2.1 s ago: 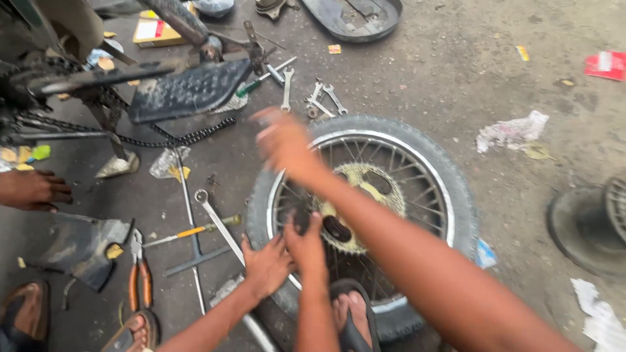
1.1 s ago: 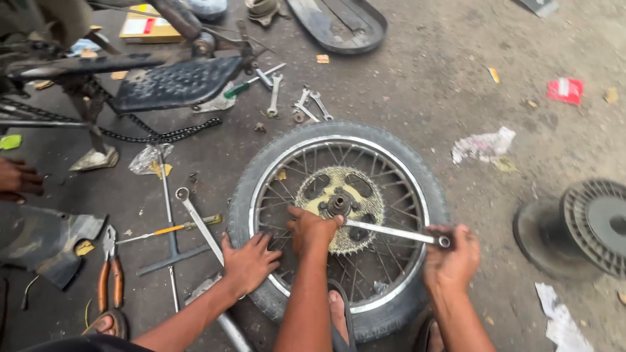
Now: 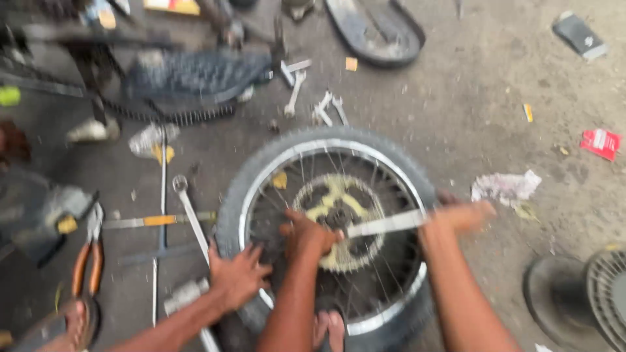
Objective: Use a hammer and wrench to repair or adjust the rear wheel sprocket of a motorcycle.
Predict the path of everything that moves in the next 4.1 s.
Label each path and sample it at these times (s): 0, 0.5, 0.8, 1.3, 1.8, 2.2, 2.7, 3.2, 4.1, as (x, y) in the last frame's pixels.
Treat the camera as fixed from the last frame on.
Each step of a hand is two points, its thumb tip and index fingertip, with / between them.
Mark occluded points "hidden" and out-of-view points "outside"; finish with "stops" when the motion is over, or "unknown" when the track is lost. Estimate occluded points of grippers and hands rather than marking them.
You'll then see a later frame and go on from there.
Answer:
long silver ring wrench: (389, 224) (381, 200) (382, 200) (407, 237) (394, 216) (405, 263) (330, 292) (401, 255) (338, 288)
left hand: (345, 239)/(281, 216) (343, 235)/(276, 213) (345, 236)/(280, 211) (353, 251)/(302, 209) (352, 250)/(298, 210) (353, 250)/(302, 208) (272, 279)/(269, 237) (259, 252)/(281, 240) (245, 262)/(262, 253)
right hand: (483, 224)/(462, 212) (476, 164)/(450, 156) (372, 267)/(385, 252) (387, 297)/(397, 285) (421, 188)/(422, 181) (444, 271)/(448, 271) (318, 315)/(311, 302) (401, 259)/(404, 261) (327, 294)/(327, 277)

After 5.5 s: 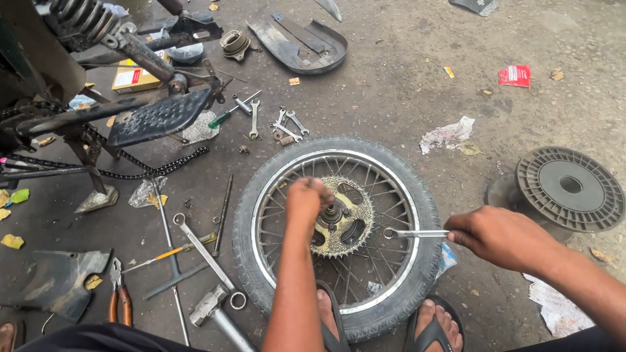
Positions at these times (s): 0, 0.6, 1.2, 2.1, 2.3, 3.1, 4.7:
long silver ring wrench: (435, 234) (439, 236) (447, 238) (448, 242) (449, 242) (452, 244) (442, 253)
left hand: (324, 184)/(323, 178) (324, 208)/(312, 208) (294, 193)/(297, 196) (330, 226)/(327, 227) (321, 224)/(318, 225) (353, 229)/(352, 235) (152, 167)/(164, 156)
right hand: (449, 237)/(447, 231) (452, 241)/(451, 234) (457, 243)/(459, 238) (460, 245)/(458, 238) (462, 245)/(460, 239) (465, 247)/(457, 237) (459, 255)/(452, 245)

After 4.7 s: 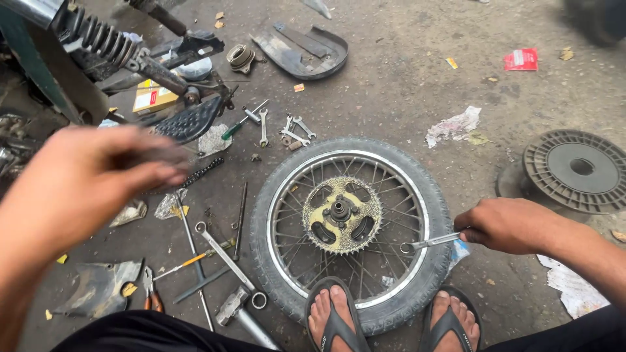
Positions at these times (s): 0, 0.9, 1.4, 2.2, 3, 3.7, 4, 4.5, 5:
long silver ring wrench: (446, 239) (490, 259) (514, 270) (407, 271) (409, 266) (410, 266) (411, 266) stops
small metal spacer sleeve: (338, 208) (338, 208) (338, 208) (338, 208) (319, 190) (320, 182) (320, 177) (261, 187) (209, 196)
dark seal ring: hidden hidden hidden hidden (334, 206) (337, 201) (328, 179) (273, 186) (225, 193)
left hand: (162, 170)/(173, 160) outside unknown
right hand: (462, 239)/(456, 231) (445, 294)/(452, 288) (468, 305)/(473, 301) (414, 276)/(412, 270) (414, 273)/(412, 267) (413, 270)/(414, 268) (412, 268)/(415, 271) (415, 270)/(413, 269) (416, 267)/(418, 272)

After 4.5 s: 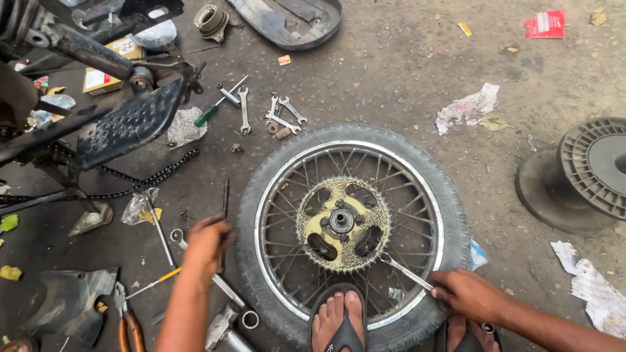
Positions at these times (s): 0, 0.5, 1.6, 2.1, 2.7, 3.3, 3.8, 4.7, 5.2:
long silver ring wrench: (428, 286) (432, 285) (379, 266) (392, 257) (400, 197) (381, 262) (401, 240) (380, 276) (413, 212)
small metal spacer sleeve: (242, 212) (186, 222) stops
dark seal ring: (261, 209) (207, 215) stops
left hand: (227, 224)/(224, 214) (193, 228)/(186, 226) (352, 226)/(354, 215) (349, 218)/(360, 210) (347, 222)/(353, 215) (349, 219)/(357, 216) (348, 217)/(356, 211) (348, 221)/(358, 211) (353, 220)/(354, 212)
right hand: (433, 291)/(430, 288) (434, 287)/(434, 291) (385, 270)/(377, 269) (398, 264)/(395, 262) (412, 190)/(417, 189) (377, 265)/(374, 258) (408, 245)/(409, 245) (387, 276)/(382, 273) (435, 211)/(434, 205)

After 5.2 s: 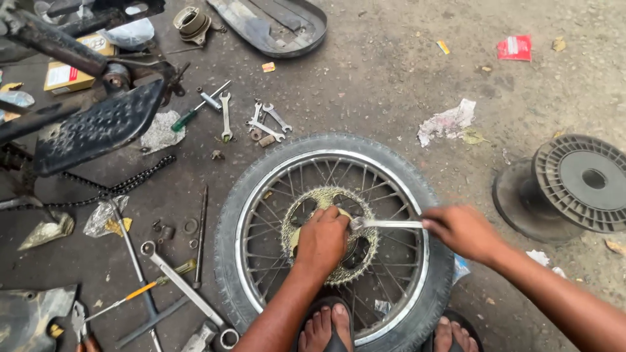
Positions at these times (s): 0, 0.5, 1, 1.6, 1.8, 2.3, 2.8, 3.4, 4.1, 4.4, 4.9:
long silver ring wrench: (403, 224) (409, 259) (340, 302) (371, 244) (364, 281) (373, 247) (331, 304) (386, 240) (464, 247) (459, 255) (451, 271)
left hand: (344, 232)/(346, 224) (342, 233)/(343, 229) (326, 246)/(320, 244) (329, 246)/(323, 245) (330, 244)/(322, 240) (332, 248)/(323, 241) (333, 242)/(326, 240) (339, 246)/(328, 241) (327, 242)/(324, 240) (329, 249)/(326, 250) (323, 245)/(323, 247)
right hand: (425, 223)/(422, 217) (425, 276)/(417, 275) (339, 324)/(341, 299) (378, 243)/(390, 240) (371, 291)/(372, 290) (376, 255)/(377, 257) (335, 299)/(330, 297) (394, 238)/(397, 236) (468, 255)/(477, 241) unknown

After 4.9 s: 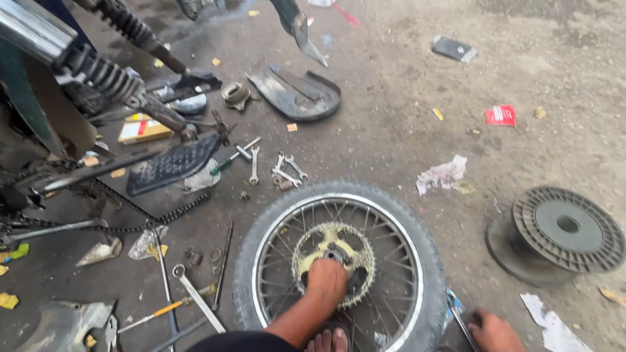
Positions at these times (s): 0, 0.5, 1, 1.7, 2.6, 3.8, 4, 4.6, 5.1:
long silver ring wrench: (464, 328) outside outside outside outside (385, 277) (349, 326) (365, 254) (352, 307)
left hand: (337, 284)/(337, 287) (348, 282)/(338, 287) (348, 283)/(334, 285) (322, 272)/(320, 269) (326, 272)/(324, 263) (340, 277)/(340, 257) (342, 285)/(347, 266) (328, 270)/(331, 254) (336, 258)/(337, 251)
right hand: (473, 330)/(477, 316) (427, 286)/(430, 278) (352, 267)/(358, 260) (354, 264)/(368, 268) (483, 339)/(491, 318) (377, 271)/(381, 282) (353, 293)/(350, 298) (366, 254)/(370, 262) (348, 279)/(346, 284)

